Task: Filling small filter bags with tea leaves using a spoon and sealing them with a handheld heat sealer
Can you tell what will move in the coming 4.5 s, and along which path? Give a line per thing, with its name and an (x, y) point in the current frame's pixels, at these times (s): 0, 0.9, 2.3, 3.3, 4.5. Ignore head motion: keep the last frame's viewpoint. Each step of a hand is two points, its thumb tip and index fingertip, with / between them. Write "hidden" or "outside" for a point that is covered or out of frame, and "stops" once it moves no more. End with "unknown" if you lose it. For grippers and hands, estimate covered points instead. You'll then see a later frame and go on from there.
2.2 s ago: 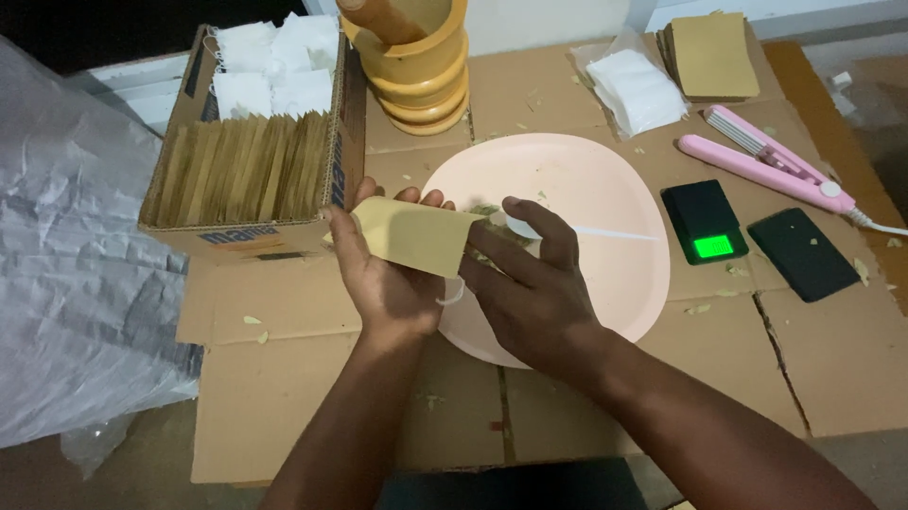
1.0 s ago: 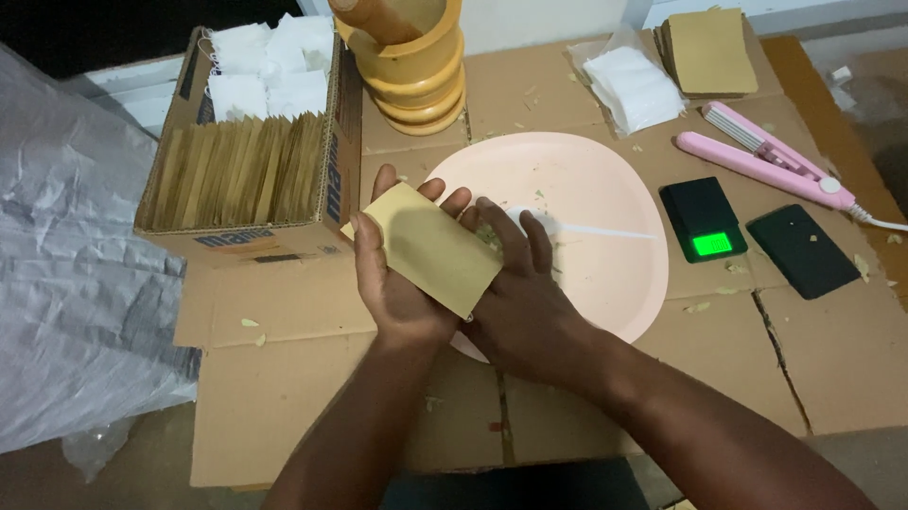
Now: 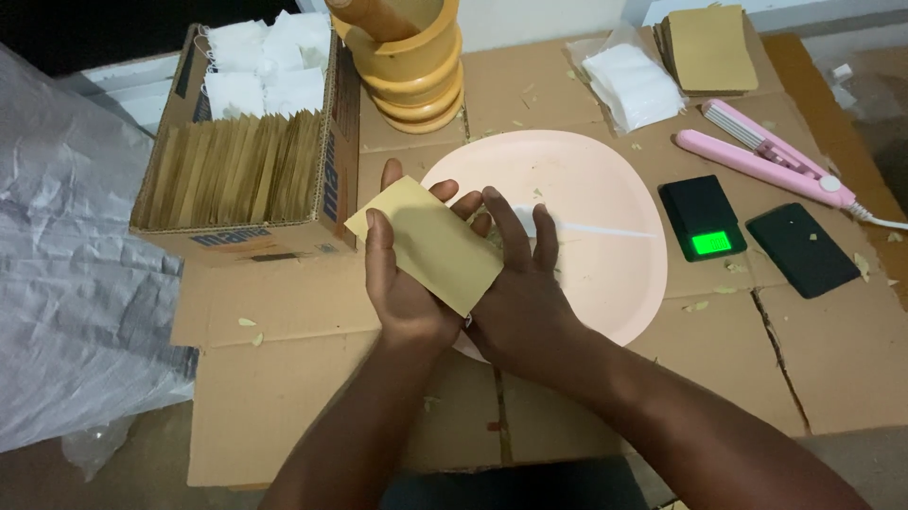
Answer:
brown paper pouch: (430, 245) (424, 244) (391, 233) (419, 245) (419, 243)
left hand: (370, 213)/(395, 163) (354, 217)/(391, 165) (312, 211)/(358, 173) (353, 213)/(396, 186) (340, 214)/(388, 178)
right hand: (447, 309)/(432, 243) (468, 283)/(432, 253) (488, 275)/(460, 283) (494, 252)/(492, 251) (466, 262)/(468, 266)

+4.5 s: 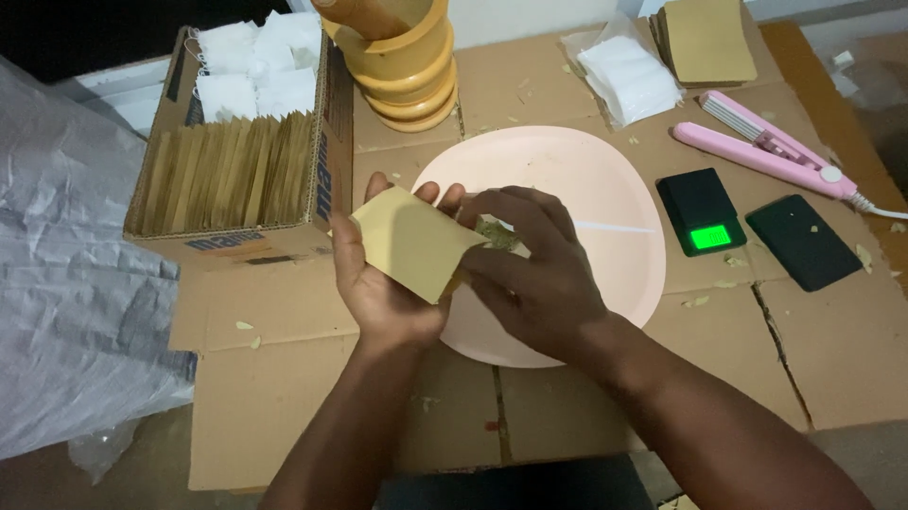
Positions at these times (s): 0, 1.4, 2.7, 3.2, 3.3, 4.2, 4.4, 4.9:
brown paper pouch: (413, 242) (499, 224) (486, 260) (488, 262) (486, 262) (488, 257) (489, 259) (494, 263)
pink handheld heat sealer: (765, 149) (765, 149) (765, 149) (791, 144) (785, 143) (644, 172) (576, 212) (551, 224)
left hand: (332, 215)/(380, 177) (472, 267)/(482, 223) (477, 240)/(476, 246) (481, 239)/(477, 234) (479, 240)/(478, 232) (466, 234)/(474, 240) (469, 235)/(449, 261) (479, 237)/(465, 257)
right hand: (460, 261)/(462, 265) (562, 186)/(572, 144) (758, 141)/(783, 103) (748, 170)/(767, 154) (748, 173)/(774, 160) (642, 212)/(626, 148) (584, 243)/(567, 188) (557, 252)/(554, 200)

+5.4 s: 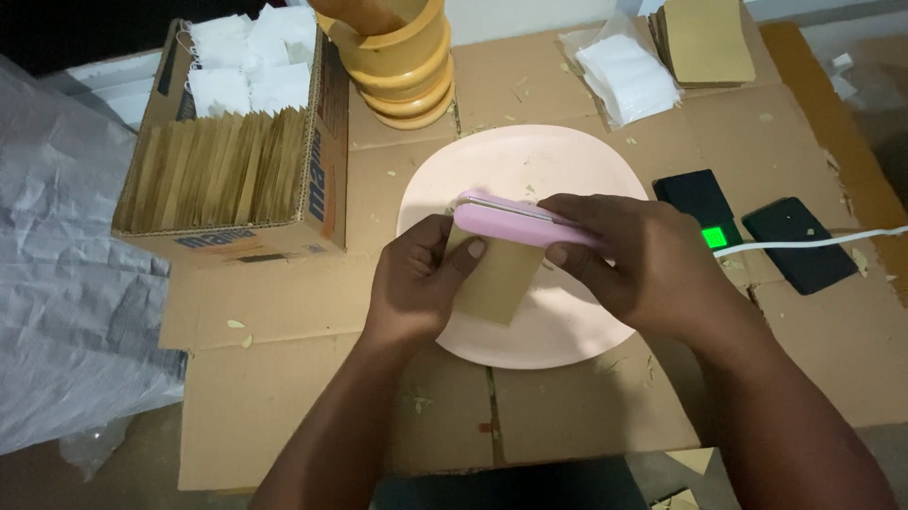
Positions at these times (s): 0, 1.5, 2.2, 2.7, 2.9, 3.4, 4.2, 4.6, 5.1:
brown paper pouch: (495, 266) (501, 263) (525, 234) stops
pink handheld heat sealer: (548, 225) (556, 232) (611, 203) stops
left hand: (477, 242)/(480, 247) (482, 246)/(490, 232) (483, 260)/(481, 246) (481, 257)/(474, 249) (482, 257)/(480, 251) (485, 256)/(483, 246) stops
right hand: (555, 254)/(553, 201) (557, 252)/(557, 209) (602, 221)/(592, 196) (605, 219)/(595, 188) (605, 219)/(593, 186) (604, 218)/(596, 184) (604, 219)/(595, 186) (606, 219)/(599, 182) (605, 221)/(601, 179)

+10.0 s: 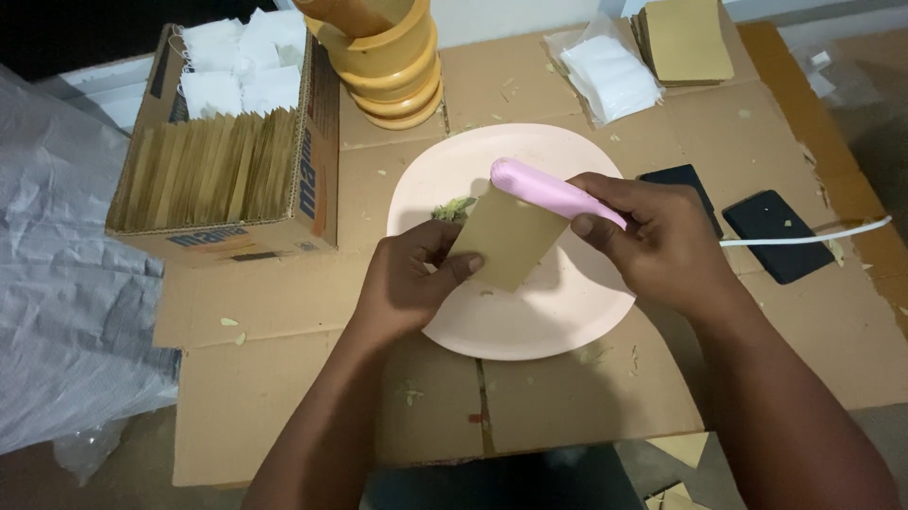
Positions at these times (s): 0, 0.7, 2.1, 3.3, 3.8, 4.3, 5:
brown paper pouch: (506, 234) (504, 238) (493, 209) (483, 259) (497, 258) (469, 225) (122, 151)
pink handheld heat sealer: (573, 198) (572, 200) (728, 139) (703, 144) stops
left hand: (475, 258)/(481, 236) (478, 257)/(480, 233) (466, 243)/(467, 222) (442, 227)/(428, 201) (445, 249)/(444, 192) (408, 219)/(402, 201) (75, 188)/(47, 173)
right hand: (580, 221)/(576, 181) (578, 224)/(571, 185) (709, 158)/(749, 137) (519, 262)/(504, 240) (536, 239)/(516, 212) (561, 202)/(555, 170) (566, 190)/(565, 157)

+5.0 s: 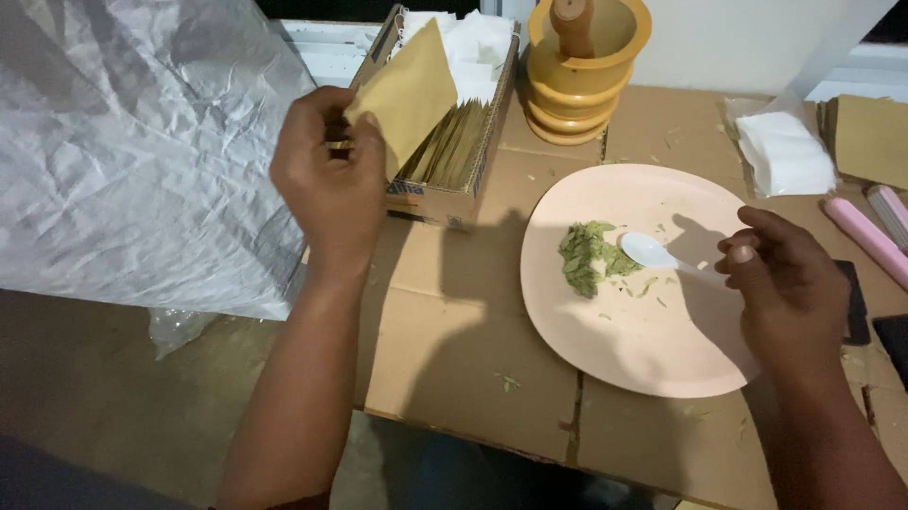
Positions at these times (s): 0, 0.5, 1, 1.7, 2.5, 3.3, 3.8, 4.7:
brown paper pouch: (403, 99) (417, 105) (423, 109) (433, 115) (444, 117) (445, 127) (444, 128) hidden
left hand: (358, 117)/(350, 100) (382, 116)/(389, 107) (394, 119)/(400, 109) (410, 129)/(416, 125) (414, 111)/(433, 89) (412, 139)/(424, 141) (417, 136)/(435, 133) (416, 141)/(437, 130)

